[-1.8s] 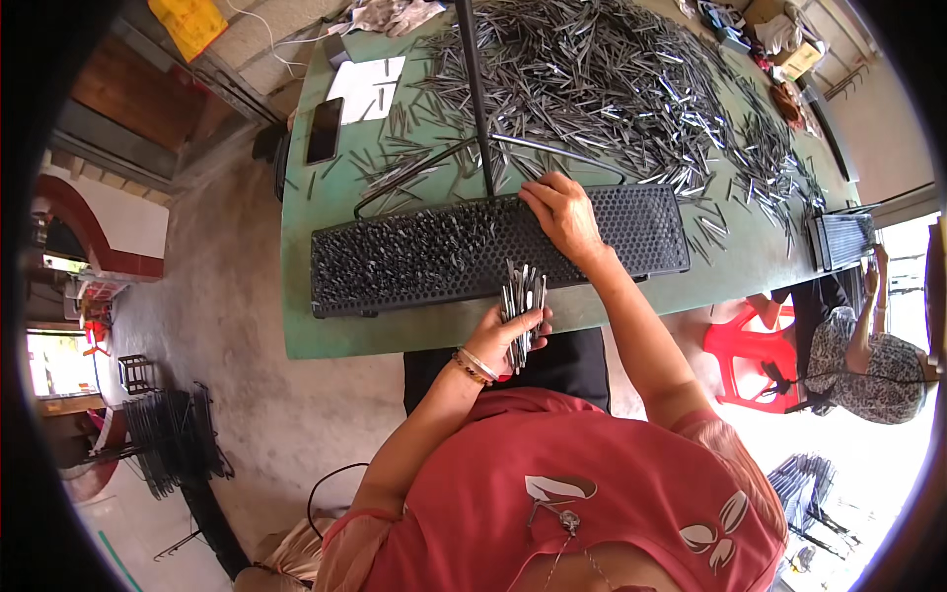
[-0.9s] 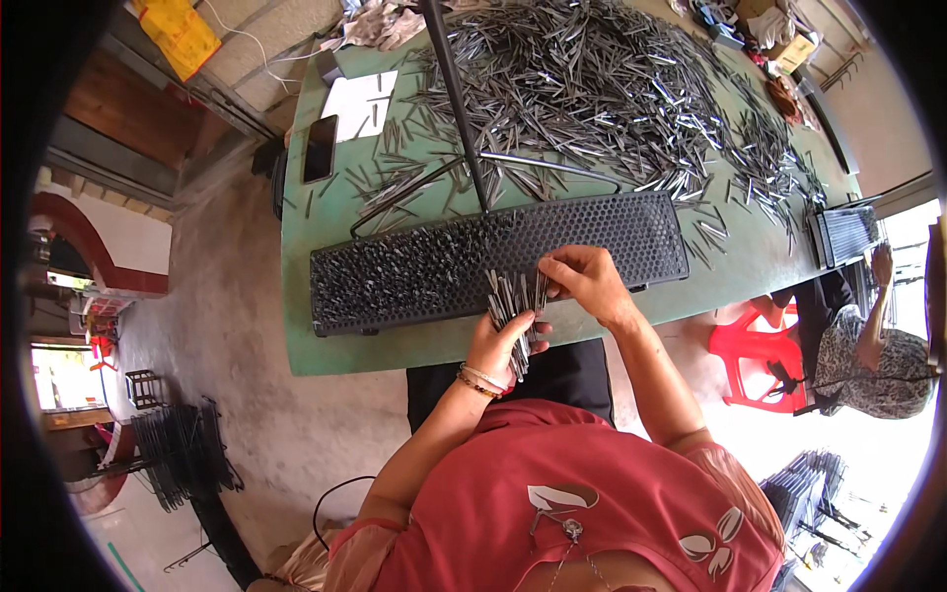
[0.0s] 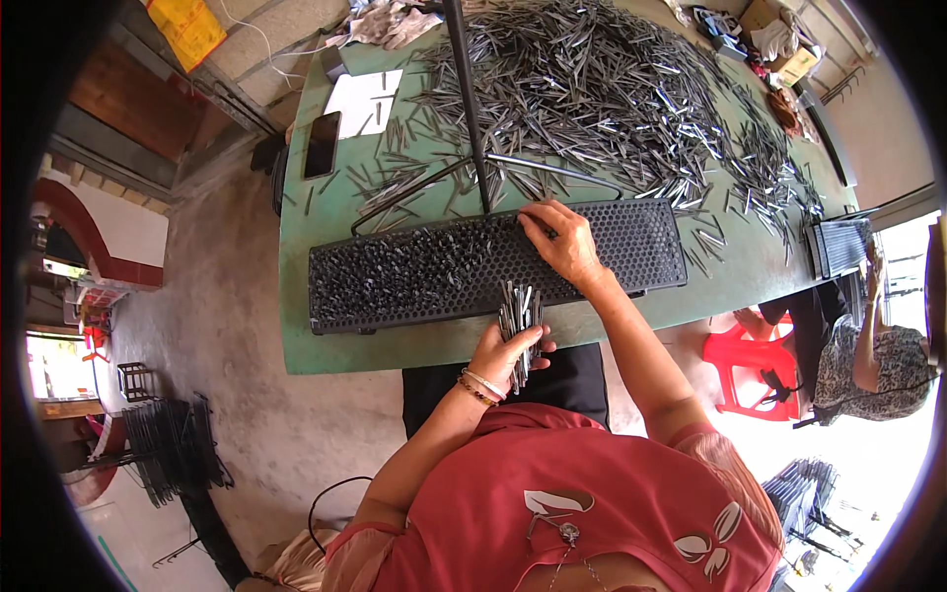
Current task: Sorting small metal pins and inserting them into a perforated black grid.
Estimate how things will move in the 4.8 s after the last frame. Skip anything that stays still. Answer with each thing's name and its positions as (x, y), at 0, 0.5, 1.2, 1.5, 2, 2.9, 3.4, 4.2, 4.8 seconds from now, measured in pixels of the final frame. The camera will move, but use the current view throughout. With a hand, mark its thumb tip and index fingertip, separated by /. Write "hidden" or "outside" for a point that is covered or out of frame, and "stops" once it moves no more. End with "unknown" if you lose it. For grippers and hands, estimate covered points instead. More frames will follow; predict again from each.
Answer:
bundle of metal pins: (519, 332) (523, 329) (524, 329) (524, 330) (525, 330) (537, 324) (536, 328) (536, 332) (528, 312)
left hand: (538, 330)/(539, 322) (541, 332)/(543, 326) (542, 332)/(545, 326) (541, 332)/(546, 327) (542, 329)/(546, 329) (553, 327)/(558, 327) (551, 326)/(556, 327) (550, 331)/(556, 330) (546, 313)/(548, 300)
right hand: (527, 222)/(527, 210) (531, 221)/(534, 213) (523, 223)/(527, 212) (524, 222)/(527, 215) (529, 219)/(532, 209) (564, 211)/(564, 207) (543, 206)/(542, 196) (539, 215)/(538, 208) (544, 272)/(548, 275)

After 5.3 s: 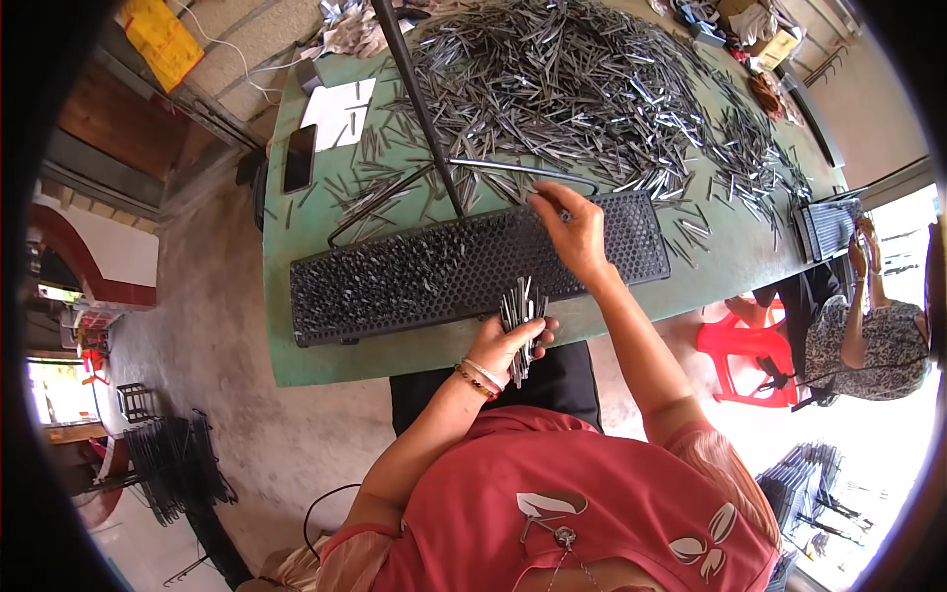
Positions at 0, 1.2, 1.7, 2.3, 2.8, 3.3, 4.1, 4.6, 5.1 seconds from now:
thin metal pin: hidden hidden (544, 304) (542, 303) (545, 284) hidden hidden hidden hidden
right hand: (537, 200)/(539, 188) (549, 239)/(546, 235) (541, 197)/(540, 183) (535, 215)/(533, 201) (546, 271)/(544, 268) (553, 201)/(555, 192) (547, 206)/(547, 196) (545, 210)/(548, 201) (537, 266)/(535, 272)

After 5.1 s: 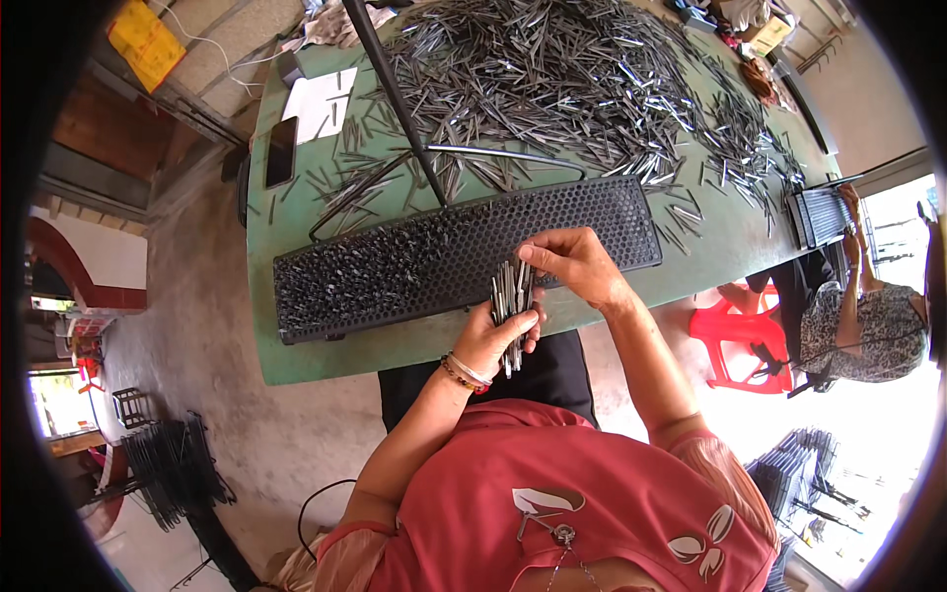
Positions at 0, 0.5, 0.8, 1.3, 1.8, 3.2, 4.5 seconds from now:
left hand: (533, 316)/(540, 298) (532, 317)/(538, 292) (532, 317)/(540, 298) (533, 315)/(540, 302) (522, 300)/(539, 304) (538, 298)/(547, 303) (543, 301)/(549, 292)
right hand: (524, 255)/(522, 260) (524, 253)/(520, 257) (563, 196)/(560, 190) (556, 183)/(556, 171) (550, 193)/(549, 178) (568, 178)/(571, 166) (551, 240)/(549, 246)

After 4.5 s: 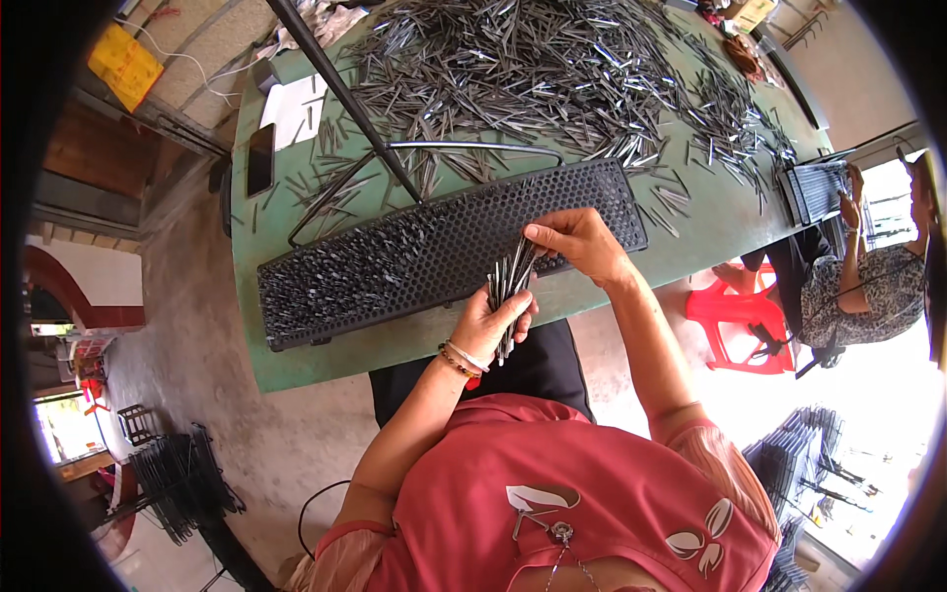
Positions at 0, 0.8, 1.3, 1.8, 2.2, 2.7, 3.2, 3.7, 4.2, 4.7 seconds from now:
bundle of metal pins: (507, 297) (511, 308) (515, 310) (514, 302) (518, 308) (518, 307) (519, 304) (523, 304) (537, 298) (532, 302)
left hand: (525, 294)/(532, 284) (527, 300)/(537, 291) (530, 301)/(540, 293) (530, 294)/(540, 282) (534, 294)/(544, 294) (534, 295)/(542, 295) (539, 293)/(544, 290) (543, 294)/(548, 294) (556, 299)/(562, 291) (550, 295)/(555, 298)
right hand: (530, 230)/(529, 237) (559, 168)/(556, 159) (551, 174)/(550, 166) (532, 225)/(526, 220) (575, 160)/(575, 149) (561, 173)/(562, 158) (550, 230)/(542, 232) (577, 163)/(577, 154) (546, 231)/(540, 235) (588, 156)/(589, 150)

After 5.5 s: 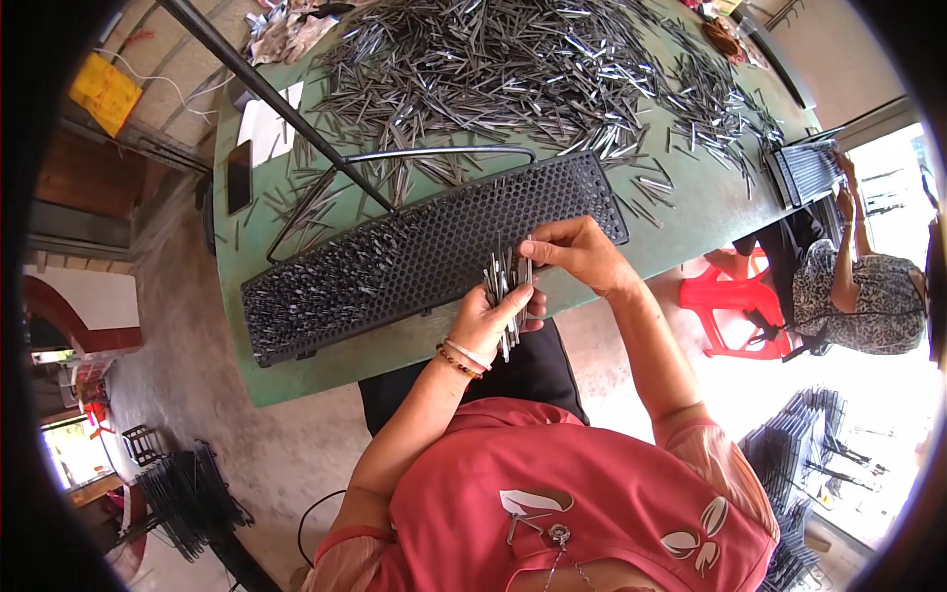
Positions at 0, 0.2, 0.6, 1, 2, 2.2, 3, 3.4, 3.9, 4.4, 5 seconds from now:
thin metal pin: (528, 260) (529, 256) (564, 157) hidden hidden hidden hidden hidden hidden hidden hidden
left hand: (524, 287)/(534, 281) (521, 285)/(530, 280) (523, 289)/(532, 284) (524, 297)/(534, 293) (526, 300)/(537, 296) (526, 295)/(539, 291) (532, 299)/(540, 300) (537, 296)/(544, 295) (537, 298)/(545, 296) (538, 289)/(545, 282) (526, 277)/(533, 275)
right hand: (526, 252)/(525, 255) (535, 233)/(533, 239) (582, 145)/(580, 137) (570, 147)/(570, 140) (566, 157)/(566, 138) (567, 155)/(568, 133) (552, 181)/(553, 168) (561, 189)/(553, 184) (573, 155)/(573, 145) (535, 249)/(538, 246) (544, 243)/(543, 242)

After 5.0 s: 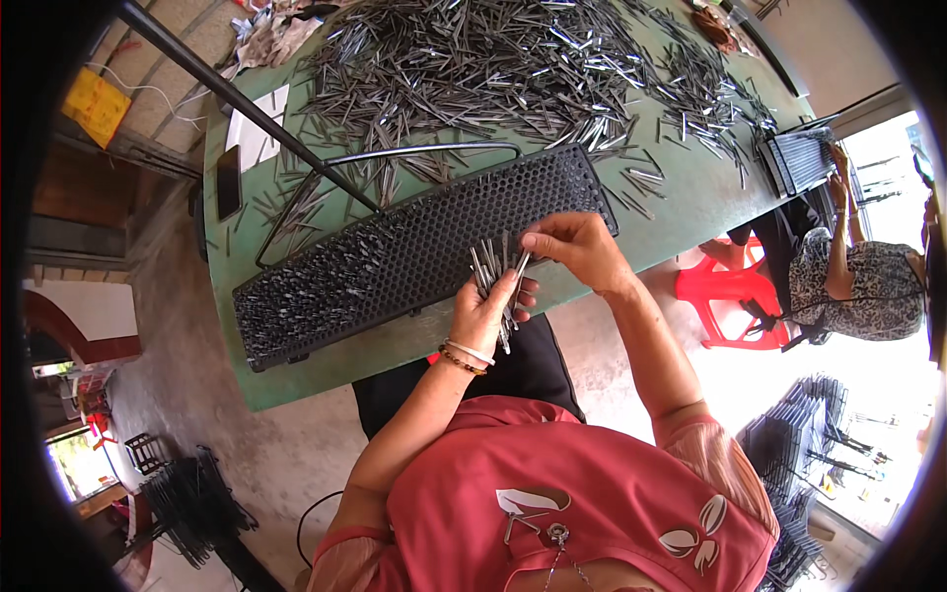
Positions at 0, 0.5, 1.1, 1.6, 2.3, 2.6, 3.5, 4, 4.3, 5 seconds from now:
bundle of metal pins: (496, 292) (504, 298) (509, 299) (509, 303) (511, 303) (506, 305) (478, 306) (465, 315) (466, 317) hidden
thin metal pin: (521, 265) (559, 140) (555, 143) (551, 146) hidden hidden hidden hidden hidden hidden
thin metal pin: hidden hidden hidden hidden (576, 173) (579, 137) hidden hidden hidden hidden
thin metal pin: hidden hidden hidden hidden hidden hidden (502, 295) (421, 194) hidden hidden
left hand: (513, 274)/(521, 272) (517, 281)/(525, 285) (524, 283)/(532, 287) (523, 287)/(531, 292) (530, 291)/(535, 292) (526, 297)/(531, 289) (495, 291)/(505, 282) (479, 300)/(493, 298) (481, 301)/(494, 299) unknown
right hand: (530, 239)/(529, 238) (584, 138)/(584, 129) (579, 142)/(576, 134) (567, 160)/(562, 149) (589, 156)/(589, 143) (595, 131)/(595, 120) (499, 268)/(500, 261) (436, 189)/(434, 179) (435, 185)/(429, 177) (446, 178)/(440, 167)

